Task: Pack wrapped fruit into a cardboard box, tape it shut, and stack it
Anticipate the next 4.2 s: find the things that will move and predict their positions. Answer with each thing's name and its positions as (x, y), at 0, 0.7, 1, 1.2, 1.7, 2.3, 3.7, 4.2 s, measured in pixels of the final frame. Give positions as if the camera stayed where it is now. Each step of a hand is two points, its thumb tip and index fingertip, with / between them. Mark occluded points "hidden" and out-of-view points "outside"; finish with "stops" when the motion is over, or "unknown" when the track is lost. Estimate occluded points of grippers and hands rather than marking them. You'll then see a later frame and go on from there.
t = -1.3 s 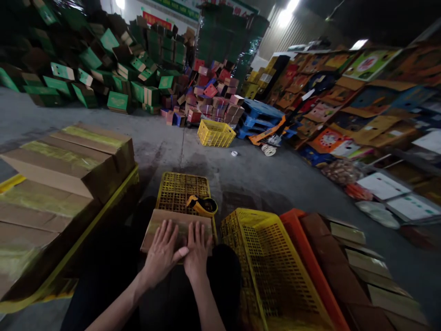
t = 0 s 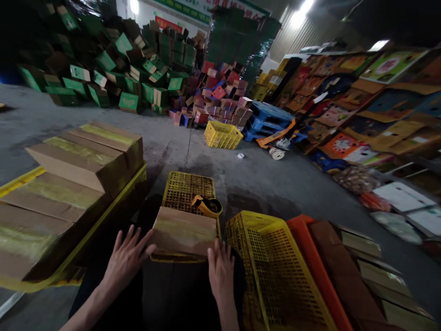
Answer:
left hand: (151, 246)/(153, 232) (165, 231)/(162, 213) (177, 245)/(182, 231) (165, 247)/(171, 231) (179, 259)/(191, 244) (170, 232)/(169, 221) (181, 227)/(184, 213) (167, 235)/(165, 218)
right hand: (209, 248)/(215, 239) (204, 235)/(213, 222) (180, 249)/(184, 231) (199, 252)/(204, 235) (173, 235)/(175, 222) (176, 248)/(182, 231) (192, 228)/(200, 216) (198, 246)/(211, 233)

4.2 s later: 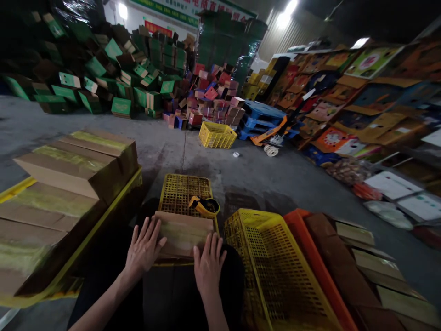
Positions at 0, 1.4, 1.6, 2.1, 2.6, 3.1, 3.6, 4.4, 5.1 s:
left hand: (164, 238)/(161, 220) (171, 234)/(165, 217) (177, 237)/(170, 218) (174, 239)/(168, 220) (160, 241)/(149, 222) (194, 253)/(189, 231) (161, 249)/(160, 229) (175, 231)/(176, 215) (151, 234)/(148, 225)
right hand: (196, 247)/(208, 233) (203, 233)/(212, 224) (209, 233)/(211, 225) (214, 233)/(213, 228) (213, 248)/(211, 244) (179, 252)/(182, 235) (197, 249)/(203, 234) (192, 234)/(196, 222) (206, 238)/(213, 227)

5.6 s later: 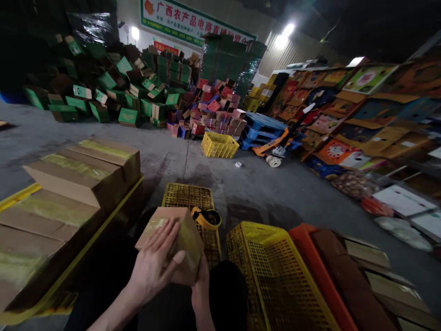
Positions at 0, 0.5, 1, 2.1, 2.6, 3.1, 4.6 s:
taped brown cardboard box: (173, 244) (189, 248) (191, 252) (192, 250) (197, 253) (182, 250) (183, 249)
left hand: (181, 252)/(179, 224) (213, 297)/(211, 247) (183, 269)/(185, 232) (181, 273)/(183, 233) (167, 257)/(171, 241) (147, 249)/(150, 232) (151, 261)/(153, 238)

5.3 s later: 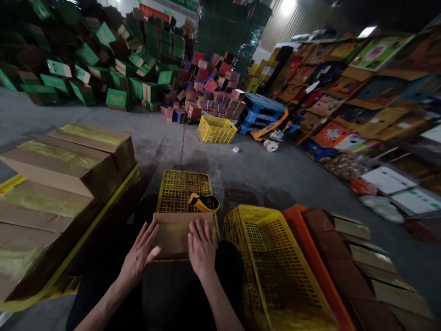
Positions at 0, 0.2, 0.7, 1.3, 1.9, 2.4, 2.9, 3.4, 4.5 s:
left hand: (160, 247)/(158, 225) (166, 246)/(163, 224) (206, 256)/(202, 228) (208, 260)/(203, 227) (196, 259)/(194, 228) (171, 263)/(168, 234) (164, 256)/(154, 233) (156, 256)/(153, 231) (138, 246)/(142, 227)
right hand: (191, 235)/(191, 222) (206, 232)/(208, 221) (216, 232)/(214, 222) (220, 227)/(215, 221) unknown

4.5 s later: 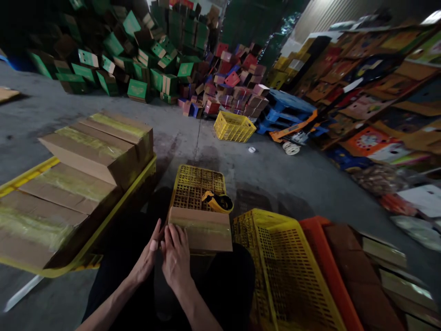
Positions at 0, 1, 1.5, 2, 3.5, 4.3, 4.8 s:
taped brown cardboard box: (198, 231) (198, 234) (193, 228) (214, 234) stops
left hand: (156, 239)/(159, 221) (174, 247)/(166, 225) (199, 269)/(196, 227) (245, 274)/(248, 239) (211, 254)/(215, 225) (208, 246)/(215, 224) (201, 234)/(212, 224)
right hand: (165, 241)/(165, 225) (229, 235)/(229, 229) unknown

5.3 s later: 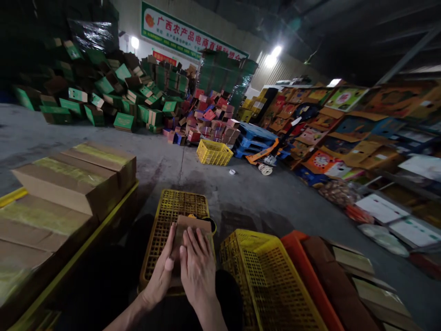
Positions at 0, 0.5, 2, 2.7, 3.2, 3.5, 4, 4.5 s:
taped brown cardboard box: (192, 248) (197, 253) (177, 258) (177, 260) (175, 258) (174, 257) (178, 257) (178, 259)
left hand: (170, 256)/(173, 228) (168, 257)/(176, 233) (157, 266)/(156, 245) (155, 267)/(155, 245) (187, 274)/(187, 248) (189, 268)/(190, 246) (160, 268)/(156, 241) (158, 268)/(154, 243)
right hand: (184, 247)/(184, 230) (180, 259)/(176, 239) (184, 262)/(191, 248) (190, 262)/(190, 248) (196, 260)/(201, 245) (198, 258)/(203, 243) (195, 258)/(202, 243) (181, 266)/(189, 249)

